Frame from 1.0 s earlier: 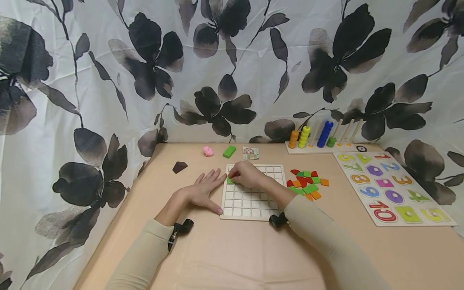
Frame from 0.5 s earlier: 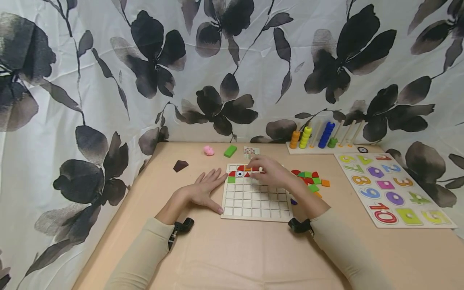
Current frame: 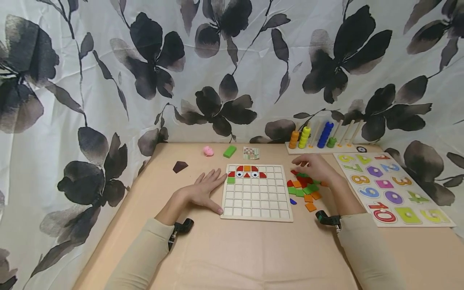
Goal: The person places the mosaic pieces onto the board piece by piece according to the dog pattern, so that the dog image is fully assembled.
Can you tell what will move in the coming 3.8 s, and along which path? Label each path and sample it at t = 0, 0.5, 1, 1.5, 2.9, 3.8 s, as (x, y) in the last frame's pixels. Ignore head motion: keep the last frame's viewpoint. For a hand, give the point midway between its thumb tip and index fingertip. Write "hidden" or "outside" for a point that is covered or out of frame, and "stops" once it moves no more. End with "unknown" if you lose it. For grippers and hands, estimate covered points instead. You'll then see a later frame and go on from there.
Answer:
red quarter-circle tile: (294, 172) (293, 172) (282, 166) (245, 174) (239, 181) (239, 181)
right hand: (292, 166) (292, 173) (283, 166) (244, 174) (269, 168) (315, 174)

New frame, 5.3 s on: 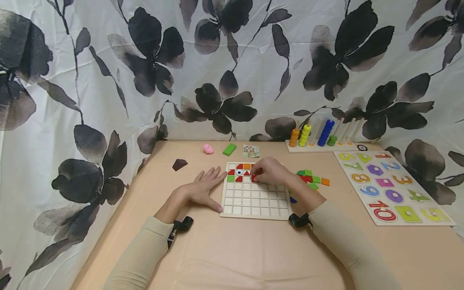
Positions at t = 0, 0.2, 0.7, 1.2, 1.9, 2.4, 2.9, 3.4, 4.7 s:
green square tile: (308, 172) (308, 172) (308, 172) (308, 172) (308, 173) (307, 170) (280, 164) (264, 179) (264, 180)
right hand: (251, 179) (251, 179) (255, 179) (295, 162) (308, 172) (306, 168) (280, 163) (262, 178) (300, 184)

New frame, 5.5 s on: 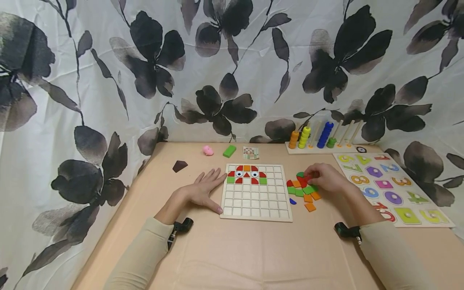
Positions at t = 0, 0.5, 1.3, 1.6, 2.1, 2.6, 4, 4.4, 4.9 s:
red quarter-circle tile: (308, 176) (280, 172) (236, 175) (230, 185) stops
red quarter-circle tile: (290, 184) (290, 184) (290, 184) (290, 184) (290, 184) (290, 184) (284, 174) (254, 175) (239, 185)
right hand: (307, 180) (280, 170) (235, 177) (229, 185) (228, 187) (236, 182) (284, 176) (249, 173) (235, 185)

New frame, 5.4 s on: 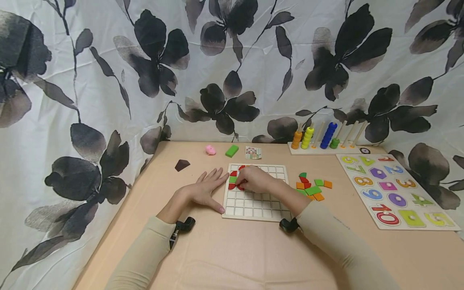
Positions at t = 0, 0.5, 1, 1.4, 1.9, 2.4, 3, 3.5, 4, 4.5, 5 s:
orange square tile: (328, 184) (328, 184) (328, 184) (328, 184) (326, 182) (296, 178) (251, 185) stops
right hand: (236, 187) (243, 183) (298, 171) (325, 182) (325, 181) (295, 178) (250, 186) (247, 190) (265, 176) (301, 173) (301, 178)

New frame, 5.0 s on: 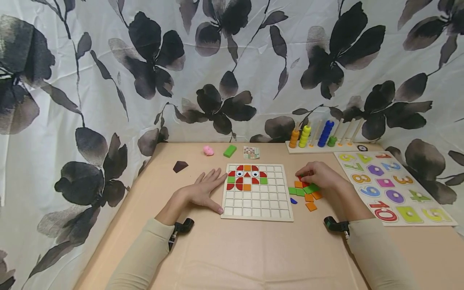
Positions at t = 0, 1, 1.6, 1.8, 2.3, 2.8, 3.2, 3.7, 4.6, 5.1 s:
red quarter-circle tile: (300, 178) (286, 172) (256, 184) stops
red quarter-circle tile: (305, 184) (305, 184) (305, 184) (305, 184) (305, 184) (305, 184) (306, 184) (306, 184) (263, 184) (264, 187)
right hand: (299, 178) (285, 172) (253, 186) (252, 188) (252, 188) (287, 172) (304, 183) (307, 184) (260, 184) (261, 187)

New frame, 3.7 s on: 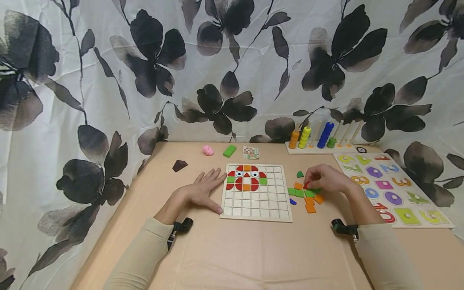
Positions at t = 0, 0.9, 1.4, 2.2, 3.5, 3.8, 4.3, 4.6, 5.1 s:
red quarter-circle tile: (306, 184) (263, 184) (264, 187) stops
green square tile: (316, 182) (316, 182) (316, 182) hidden (307, 173) (270, 179) (247, 195) stops
right hand: (306, 185) (260, 184) (261, 188) (289, 174) (308, 175) (270, 183) (245, 199) stops

